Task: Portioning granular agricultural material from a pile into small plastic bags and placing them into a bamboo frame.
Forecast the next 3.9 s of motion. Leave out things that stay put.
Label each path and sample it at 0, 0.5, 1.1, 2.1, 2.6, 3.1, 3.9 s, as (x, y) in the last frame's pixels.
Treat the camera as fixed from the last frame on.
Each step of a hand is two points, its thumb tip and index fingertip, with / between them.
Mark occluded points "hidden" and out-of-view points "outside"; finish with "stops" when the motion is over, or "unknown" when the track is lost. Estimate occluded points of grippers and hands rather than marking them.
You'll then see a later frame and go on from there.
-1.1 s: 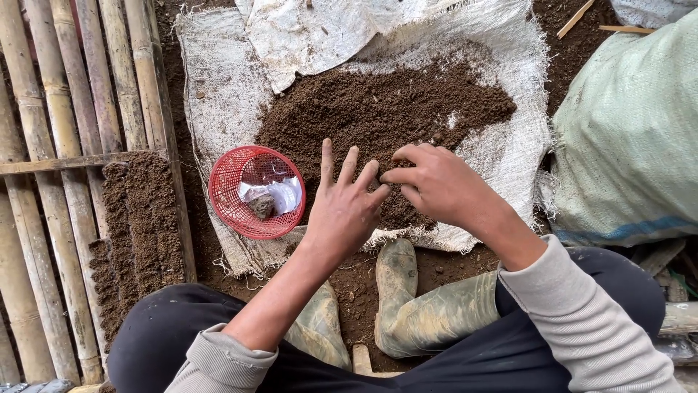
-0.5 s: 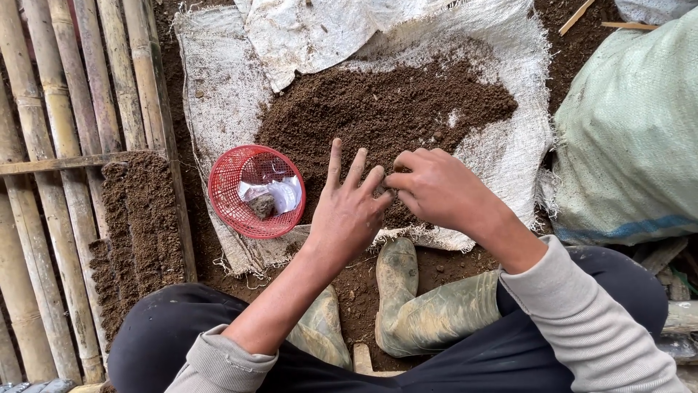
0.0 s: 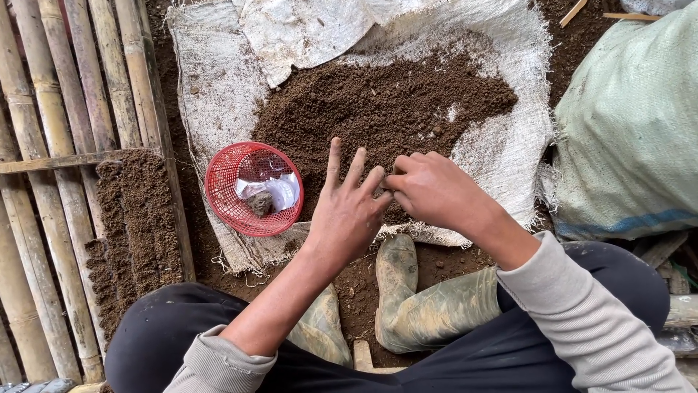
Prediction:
small clear plastic bag of soil: (383, 188) (369, 186) (363, 173) (367, 176) (374, 177) (376, 176) (378, 184)
left hand: (379, 216)/(385, 197) (365, 215)/(372, 194) (360, 205)/(370, 182) (366, 205)/(372, 185) (366, 204)/(374, 183) (367, 202)/(379, 189) (377, 206)/(383, 194)
right hand: (394, 192)/(387, 188) (400, 171)/(386, 170) (401, 181)/(396, 172) (390, 215)/(384, 204) (389, 186)/(382, 183) (389, 171)/(374, 158) (399, 180)/(379, 175)

